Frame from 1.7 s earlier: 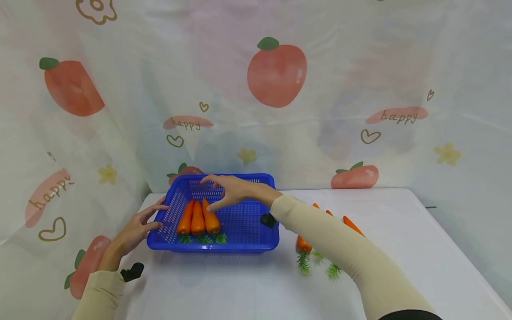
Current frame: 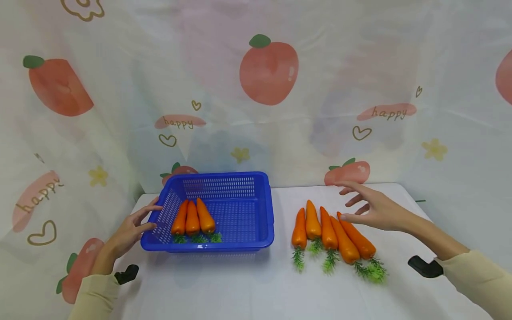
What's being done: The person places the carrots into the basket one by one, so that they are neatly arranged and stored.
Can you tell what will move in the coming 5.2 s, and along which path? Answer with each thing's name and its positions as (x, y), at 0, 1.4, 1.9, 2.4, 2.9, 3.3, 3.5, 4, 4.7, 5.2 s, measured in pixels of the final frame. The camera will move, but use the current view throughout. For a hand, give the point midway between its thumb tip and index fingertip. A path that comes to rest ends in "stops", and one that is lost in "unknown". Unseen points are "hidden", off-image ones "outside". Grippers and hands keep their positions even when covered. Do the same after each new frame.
orange carrot with green leaves: (358, 239) (358, 239) (356, 235) (355, 235) (356, 236) (362, 232) (365, 226) (367, 207) (359, 190) (339, 182)
right hand: (345, 201) (357, 226) (356, 230) (356, 230) (356, 230) (359, 222) (361, 216) (363, 198) (358, 183) (341, 176)

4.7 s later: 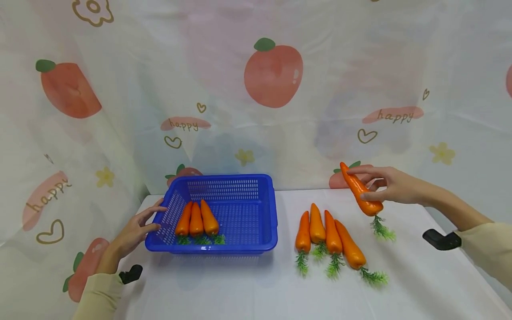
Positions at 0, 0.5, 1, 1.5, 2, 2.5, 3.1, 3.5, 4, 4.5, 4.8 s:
orange carrot with green leaves: (362, 192) (345, 184) (305, 178) (265, 181) (237, 188) (225, 199) (221, 213) stops
right hand: (363, 186) (346, 178) (306, 173) (266, 177) (238, 183) (227, 194) (223, 207) stops

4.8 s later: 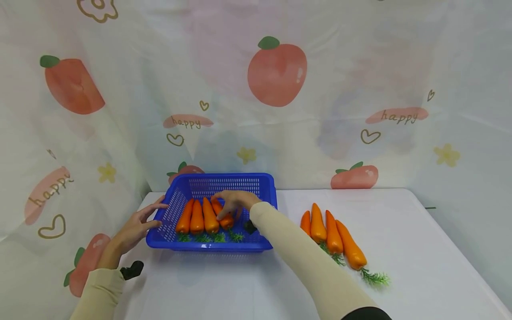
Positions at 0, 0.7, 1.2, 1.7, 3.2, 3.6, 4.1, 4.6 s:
right hand: (224, 208) (215, 198) (223, 187) (240, 185) (339, 211) (347, 223) (350, 234) (351, 237)

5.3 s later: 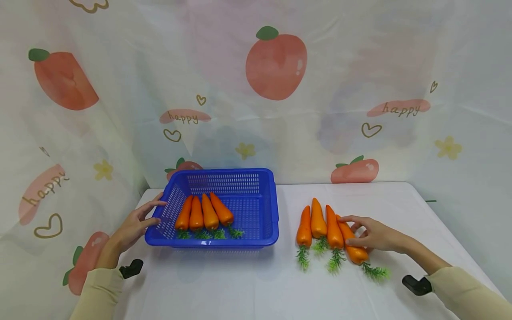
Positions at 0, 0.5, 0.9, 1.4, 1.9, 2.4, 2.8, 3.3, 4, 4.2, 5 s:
orange carrot with green leaves: (353, 243) (355, 244) (359, 234) (359, 204) (351, 193) (335, 184) (313, 174) (283, 173) (247, 181) (240, 184) (233, 199)
right hand: (351, 232) (351, 231) (354, 225) (360, 195) (351, 185) (335, 177) (313, 169) (283, 166) (247, 174) (239, 179) (234, 193)

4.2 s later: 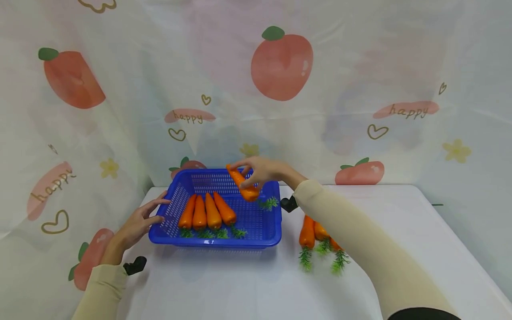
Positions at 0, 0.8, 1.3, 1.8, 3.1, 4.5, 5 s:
orange carrot with green leaves: (243, 184) (236, 199) (236, 205) stops
right hand: (243, 179) (237, 193) (236, 198) (237, 201) (236, 203) (260, 178) (303, 183)

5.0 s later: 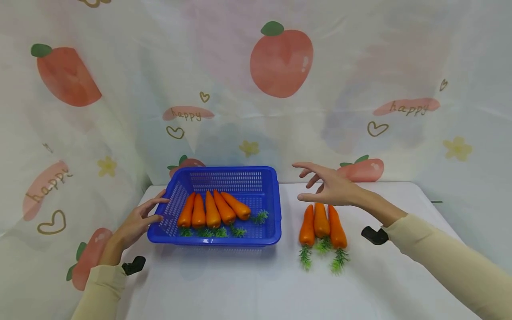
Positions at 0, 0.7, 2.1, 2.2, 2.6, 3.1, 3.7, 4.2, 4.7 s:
orange carrot with green leaves: (337, 228) (337, 228) (337, 228) (336, 228) (337, 228) (337, 228) (338, 229) (340, 221) (339, 213)
right hand: (303, 182) (349, 197) (338, 220) (338, 220) (338, 221) (338, 221) (339, 220) (342, 215) (341, 207)

